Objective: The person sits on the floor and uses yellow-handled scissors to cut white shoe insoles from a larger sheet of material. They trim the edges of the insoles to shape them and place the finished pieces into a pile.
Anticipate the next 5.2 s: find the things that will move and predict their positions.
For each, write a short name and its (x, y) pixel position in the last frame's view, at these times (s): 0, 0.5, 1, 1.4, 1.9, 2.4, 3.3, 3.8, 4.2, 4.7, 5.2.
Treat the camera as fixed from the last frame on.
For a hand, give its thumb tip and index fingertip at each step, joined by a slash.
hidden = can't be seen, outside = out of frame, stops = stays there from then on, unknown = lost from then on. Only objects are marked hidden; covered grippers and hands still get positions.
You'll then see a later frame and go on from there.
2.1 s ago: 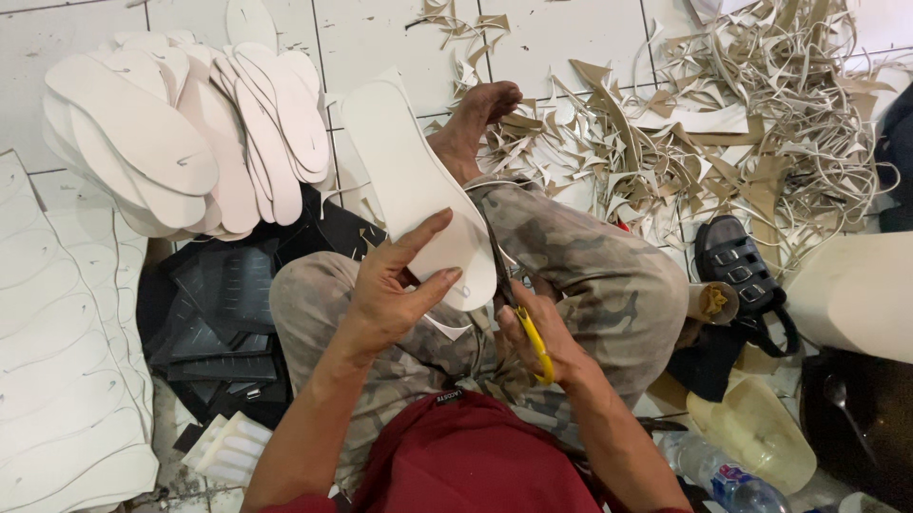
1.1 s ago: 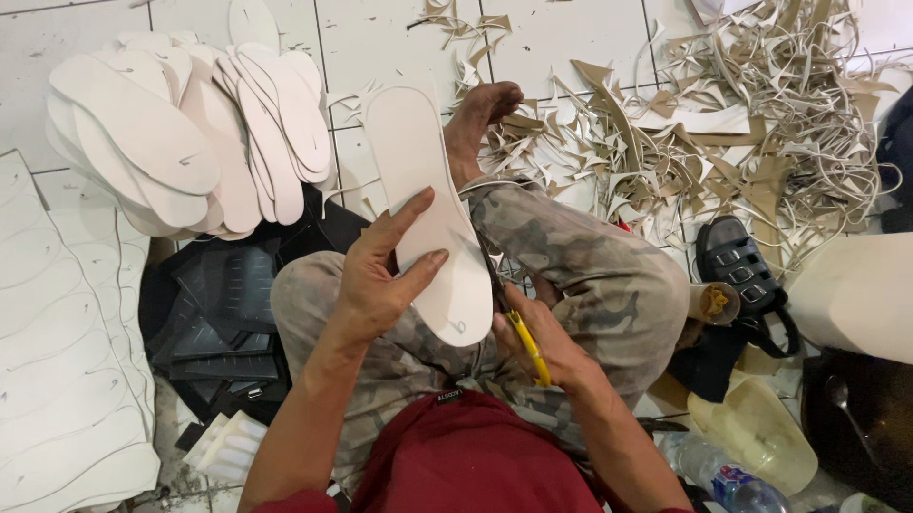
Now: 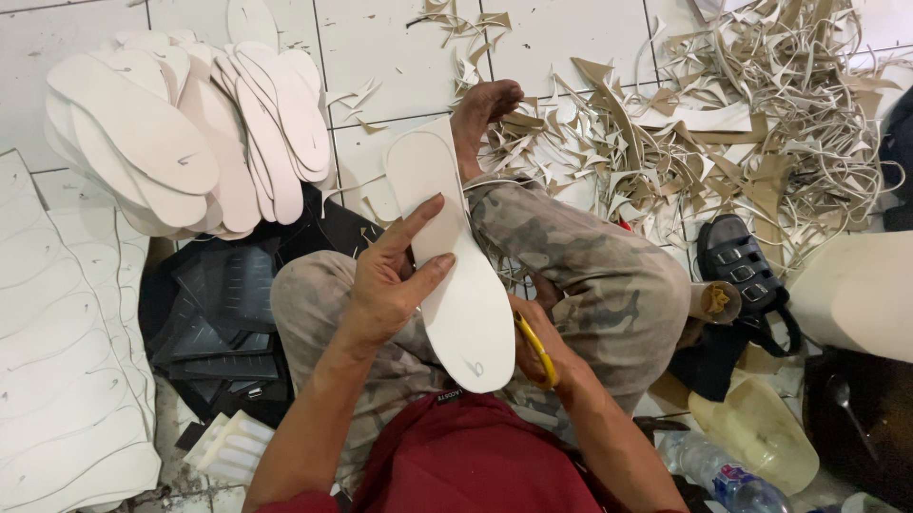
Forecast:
yellow-handled scissors: (525, 331) (526, 363) (520, 338) (515, 319) (510, 296) (512, 297) (515, 294) (516, 299) (522, 306) (528, 312) (523, 317)
white insole: (449, 256) (447, 256) (470, 278) (470, 282) (477, 299) (473, 322) (455, 311) (430, 318) (415, 323) (400, 328) (397, 345)
left hand: (451, 259)/(434, 195) (432, 241)/(428, 202) (463, 261)/(446, 204) (464, 269)/(452, 208) (471, 284)/(466, 227) (471, 281)/(466, 234) (465, 286)/(473, 244) (445, 289)/(459, 254) (435, 296)/(455, 258) (425, 305)/(450, 271) (427, 320)/(464, 290)
right hand: (502, 320)/(481, 320) (493, 326)/(486, 324) (484, 323)/(477, 297) (486, 323)/(476, 280) (502, 310)/(482, 281) (494, 299)/(486, 273) (510, 295)/(494, 307) (506, 305)/(509, 312) (514, 310)/(523, 322) (514, 318)/(539, 328) (513, 324)/(531, 332)

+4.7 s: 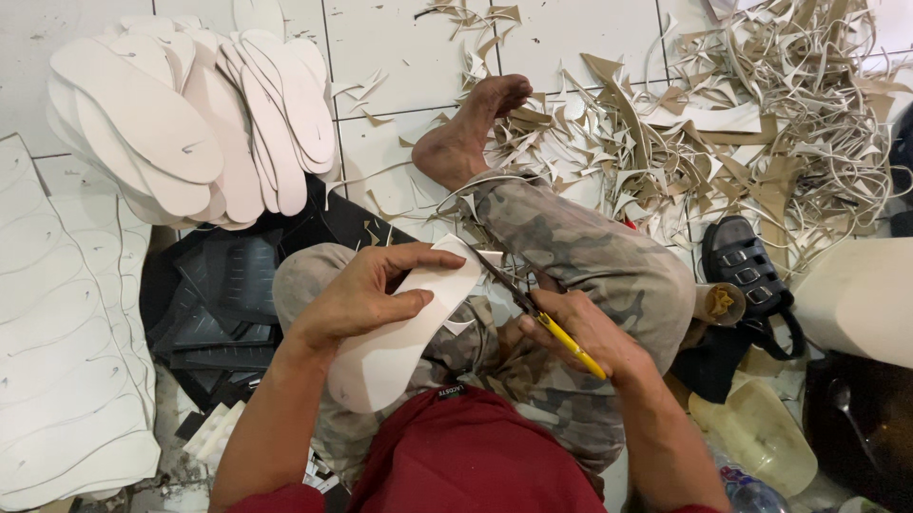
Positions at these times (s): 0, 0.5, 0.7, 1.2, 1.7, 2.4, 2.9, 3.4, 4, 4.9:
yellow-handled scissors: (534, 311) (528, 316) (524, 311) (520, 295) (506, 301) (516, 298) (516, 300) (505, 306) (512, 302) (514, 301)
white insole: (405, 325) (401, 341) (402, 329) (381, 194) (399, 211) (401, 202) (398, 184) (390, 161) (402, 167) (440, 212)
left hand: (430, 301)/(456, 268) (432, 317)/(469, 287) (441, 311)/(461, 278) (430, 242)/(359, 178) (479, 254)/(460, 214) (484, 248)/(466, 201) (465, 247)/(447, 193) (469, 246)/(428, 184) (464, 246)/(435, 180) (441, 232)/(414, 199)
right hand: (519, 317)/(544, 328) (517, 323)/(536, 331) (512, 318)/(535, 332) (511, 297)/(509, 313) (494, 315)/(473, 275) (505, 301)/(490, 309) (512, 308)/(506, 322) (492, 314)/(493, 313) (508, 312)/(506, 325) (501, 310)/(498, 330)

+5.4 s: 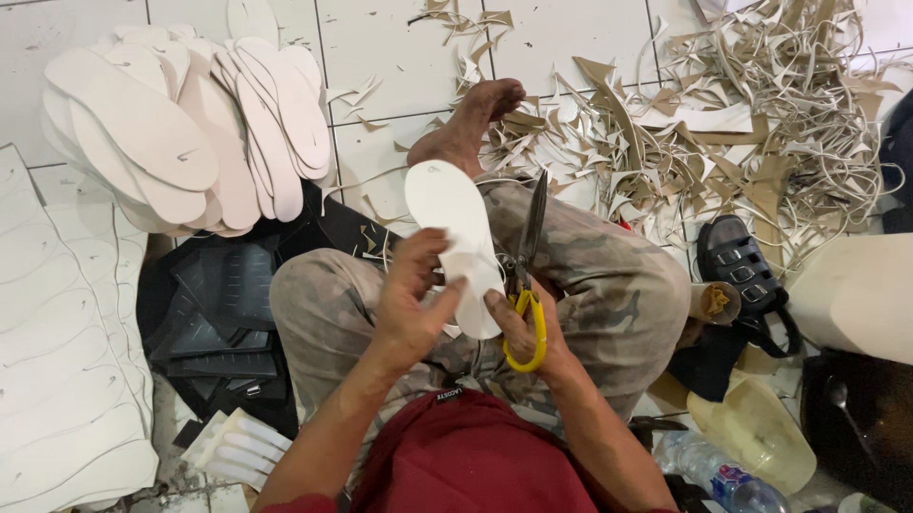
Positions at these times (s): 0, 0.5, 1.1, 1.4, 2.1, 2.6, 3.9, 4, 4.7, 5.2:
yellow-handled scissors: (522, 282) (512, 296) (502, 329) (516, 336) (497, 325) (507, 306) (552, 240) (519, 265) (455, 300) (461, 292)
white insole: (456, 245) (456, 240) (410, 192) (431, 203) (444, 264) (443, 271) (506, 273) (486, 304) (139, 123) (139, 133)
left hand: (463, 283)/(445, 248) (467, 289)/(442, 223) (439, 255)/(418, 197) (461, 272)/(445, 220) (443, 257)/(437, 228) (447, 270)/(423, 211) (446, 367)/(455, 344) (429, 345)/(437, 322) (78, 149)/(17, 146) (93, 403)/(64, 427)
right hand: (491, 297)/(488, 289) (483, 304)/(480, 282) (497, 336)/(475, 342) (494, 318)/(479, 332) (472, 330)/(472, 329) (499, 321)/(491, 315) (515, 252)/(509, 242) (476, 279)/(474, 295) (441, 315)/(451, 320) (443, 304)/(452, 309)

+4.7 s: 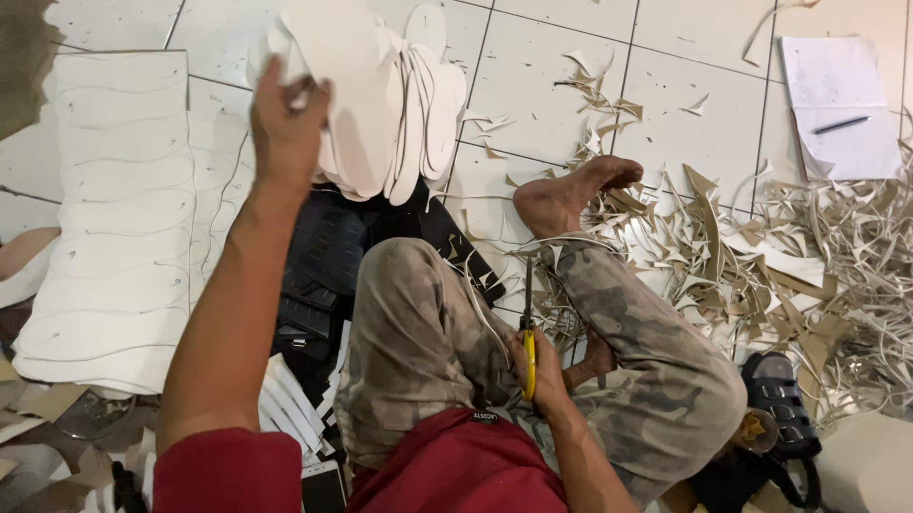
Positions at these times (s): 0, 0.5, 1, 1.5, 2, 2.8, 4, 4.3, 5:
yellow-handled scissors: (528, 331) (535, 326) (535, 318) (529, 314) (530, 315) (532, 315) (601, 335) (620, 340) (611, 333)
white sheet with traced outlines: (117, 221) (117, 221) (117, 219) (124, 221) (126, 220) (86, 147) (442, 94) (650, 63) (624, 252)
left hand: (324, 84)/(270, 61) (160, 294)/(124, 305) (196, 278)/(157, 287) (213, 288)/(180, 272) (197, 276)/(189, 284) (54, 247)/(42, 258) unknown
right hand: (512, 339)/(516, 347) (516, 330)/(518, 338) (515, 324)/(518, 331) (510, 322)/(517, 331) (510, 322)/(517, 331) (513, 323)/(521, 332) (586, 322)/(586, 330) (605, 327)/(603, 334) (589, 321)/(588, 336)

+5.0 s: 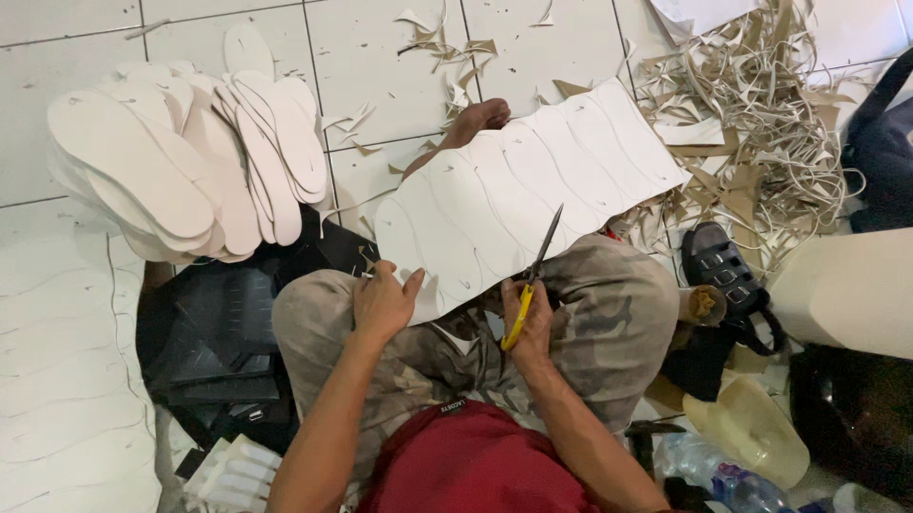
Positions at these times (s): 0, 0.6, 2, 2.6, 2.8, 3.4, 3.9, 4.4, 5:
yellow-handled scissors: (529, 284) (494, 346) (492, 354) (491, 344) (491, 345) (499, 360) (498, 373) (482, 385) (481, 347)
white sheet with traced outlines: (528, 192) (520, 181) (495, 194) (495, 200) (495, 201) (502, 209) (498, 209) (492, 214) (489, 221)
white insole with square heel: hidden hidden hidden hidden hidden (416, 268) (415, 274) (407, 286) (423, 308)
left hand: (420, 273)/(391, 273) (415, 247)/(404, 209) (421, 274)/(407, 228) (428, 284)/(412, 224) (427, 287)/(412, 225) (424, 286)/(410, 230) (424, 292)/(408, 237) (400, 277)/(386, 235) (409, 295)/(389, 240)
right hand: (504, 282)/(510, 296) (490, 355)/(482, 368) (491, 362)/(489, 376) (482, 351)/(488, 358) (480, 354)/(492, 361) (471, 352)/(476, 365) (471, 364)/(472, 393) (460, 374)/(466, 390) (462, 355)/(466, 362)

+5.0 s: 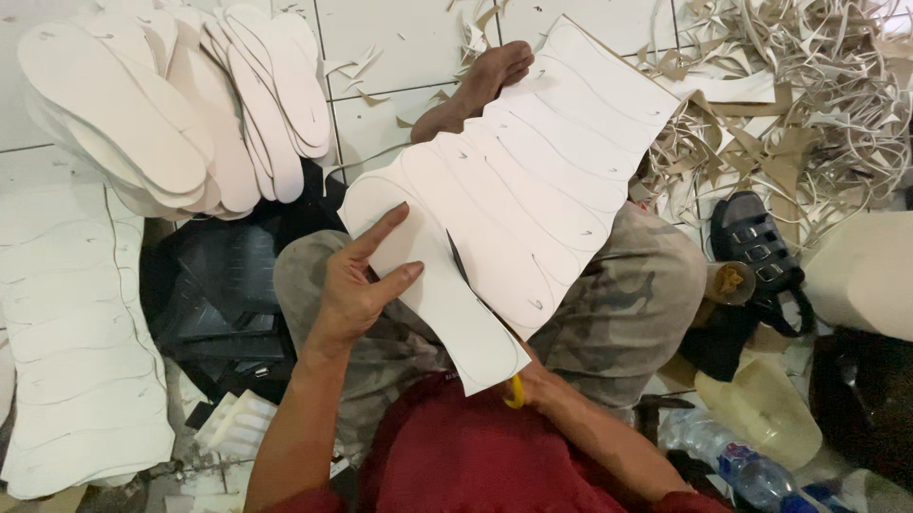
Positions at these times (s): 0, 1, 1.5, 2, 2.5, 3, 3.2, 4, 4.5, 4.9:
yellow-handled scissors: (492, 319) (483, 303) (481, 302) (464, 286) (418, 310) (447, 319) (454, 316) (467, 303) (470, 305) (480, 301)
white insole with square heel: (432, 281) (430, 293) (418, 292) (409, 290) (344, 296) (378, 312) (384, 310) (404, 338) (385, 349) (389, 346)
left hand: (418, 266)/(396, 205) (406, 257)/(378, 200) (395, 259)/(371, 204) (398, 269)/(382, 222) (341, 270)/(326, 242) (381, 284)/(358, 247) (385, 281)/(362, 240) (410, 296)/(399, 247) (404, 302)/(403, 254) (410, 305)/(420, 266)
right hand: (472, 326)/(476, 334) (466, 311)/(470, 301) (459, 312)/(464, 292) (425, 298)/(427, 290) (403, 310)/(407, 333) (437, 343)/(425, 302) (449, 334)/(435, 304) (449, 322)/(453, 295) (460, 323)/(464, 314) (465, 313)/(470, 308)

